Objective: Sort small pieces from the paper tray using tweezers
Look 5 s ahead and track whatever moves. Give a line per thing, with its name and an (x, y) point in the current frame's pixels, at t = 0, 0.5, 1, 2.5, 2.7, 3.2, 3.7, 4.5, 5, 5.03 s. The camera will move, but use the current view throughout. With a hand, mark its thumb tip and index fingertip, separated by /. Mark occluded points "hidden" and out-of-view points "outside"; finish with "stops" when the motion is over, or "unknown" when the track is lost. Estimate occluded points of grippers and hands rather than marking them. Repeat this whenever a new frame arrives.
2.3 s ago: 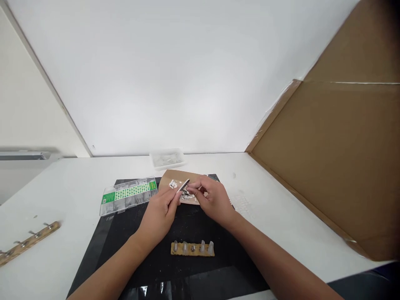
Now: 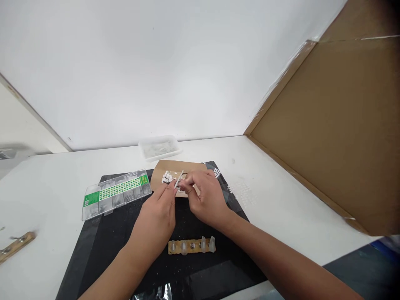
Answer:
dark nail file: (177, 182) (177, 182) (177, 183) (172, 180) (164, 174) (155, 183) stops
clear artificial nail tip: (180, 183) (178, 185) (179, 186) (179, 178) (181, 183) (187, 186) (189, 191) (190, 202) (190, 195) (190, 195)
left hand: (176, 193)/(185, 187) (177, 189)/(178, 203) (178, 188)/(174, 208) (169, 190)/(178, 182) (163, 184)/(165, 169) (167, 183)/(171, 168) (183, 195)/(191, 190) (187, 202)/(193, 201) (189, 204)/(189, 202) (189, 204)/(189, 202)
right hand: (185, 177)/(188, 186) (184, 178)/(187, 187) (186, 176)/(191, 187) (184, 179)/(186, 187) (184, 179)/(188, 186) (190, 182)/(198, 187) (195, 185)/(202, 193) (188, 206)/(201, 211) (184, 207)/(194, 194) (184, 208)/(192, 193)

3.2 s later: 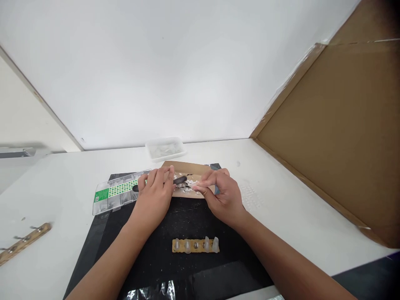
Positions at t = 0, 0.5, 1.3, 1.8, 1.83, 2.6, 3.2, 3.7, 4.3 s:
clear artificial nail tip: (193, 187) (194, 192) (195, 202) (195, 196) (195, 196) (198, 245) (196, 246) stops
left hand: (173, 184)/(177, 170) (188, 195)/(196, 191) (192, 202)/(198, 202) (194, 204)/(194, 203) (194, 204)/(194, 203) (187, 200)/(188, 208) (189, 208)/(188, 210) stops
right hand: (195, 183)/(203, 189) (200, 186)/(207, 195) (192, 207)/(206, 212) (189, 207)/(199, 195) (189, 208)/(197, 194) (194, 264)/(202, 241) (191, 260)/(199, 241) (191, 257)/(200, 240) (201, 257)/(197, 247)

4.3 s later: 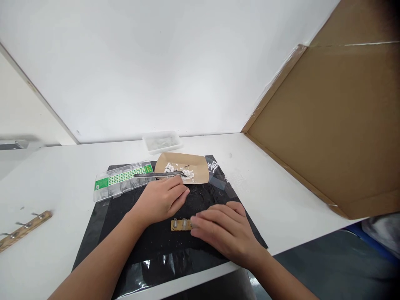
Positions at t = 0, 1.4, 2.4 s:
right hand: (197, 230)/(194, 221) (195, 224)/(202, 234) (196, 225)/(196, 229)

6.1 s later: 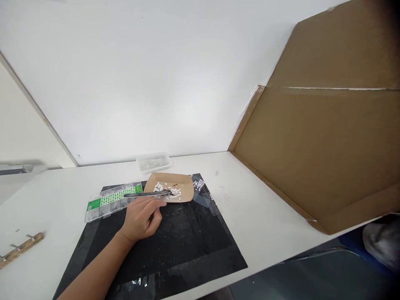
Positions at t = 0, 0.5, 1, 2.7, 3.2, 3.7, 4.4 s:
wooden stand with bare metal pegs: (19, 250) (19, 250) (19, 250) hidden hidden (77, 228) (163, 229)
left hand: (156, 208)/(165, 206) (154, 204)/(159, 197) (156, 210)/(162, 190) unknown

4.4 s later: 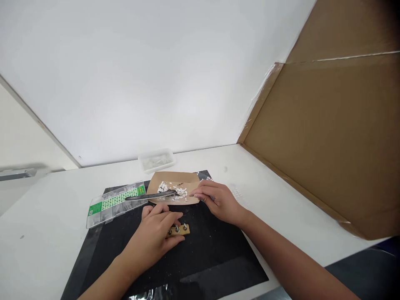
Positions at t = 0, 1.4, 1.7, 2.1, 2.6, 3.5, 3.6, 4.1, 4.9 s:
left hand: (181, 237)/(183, 216) (168, 243)/(166, 229) (167, 239)/(166, 230) (168, 238)/(165, 230) (168, 238)/(166, 230) (170, 232)/(166, 233) (169, 232)/(167, 233) (169, 232)/(168, 234) (164, 226)/(159, 224)
right hand: (197, 194)/(190, 197) (179, 229)/(171, 216) (178, 230)/(172, 217) (178, 230)/(173, 218) (179, 234)/(174, 220) (180, 235)/(173, 218) (180, 235)/(173, 218) (180, 235)/(173, 218) (181, 232)/(178, 219)

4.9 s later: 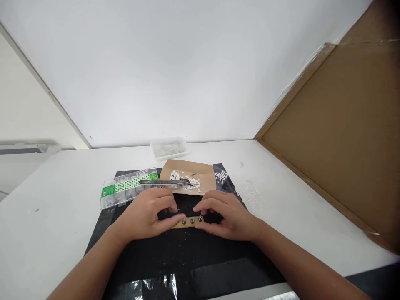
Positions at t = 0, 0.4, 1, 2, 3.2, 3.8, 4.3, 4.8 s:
clear artificial nail tip: hidden hidden hidden (239, 165) (250, 161) (215, 179) (197, 201) (199, 203)
left hand: (181, 216)/(175, 213) (163, 185)/(170, 180) (164, 186)/(148, 156) (159, 184)/(144, 161) (163, 187)/(166, 171) (170, 192)/(174, 177) (194, 207)/(197, 198) (195, 203)/(198, 203)
right hand: (199, 224)/(196, 210) (248, 162)/(237, 157) (247, 160)/(242, 163) (242, 164)/(238, 165) (251, 159)/(253, 163) (217, 182)/(213, 180) (201, 206)/(198, 193) (201, 212)/(196, 198)

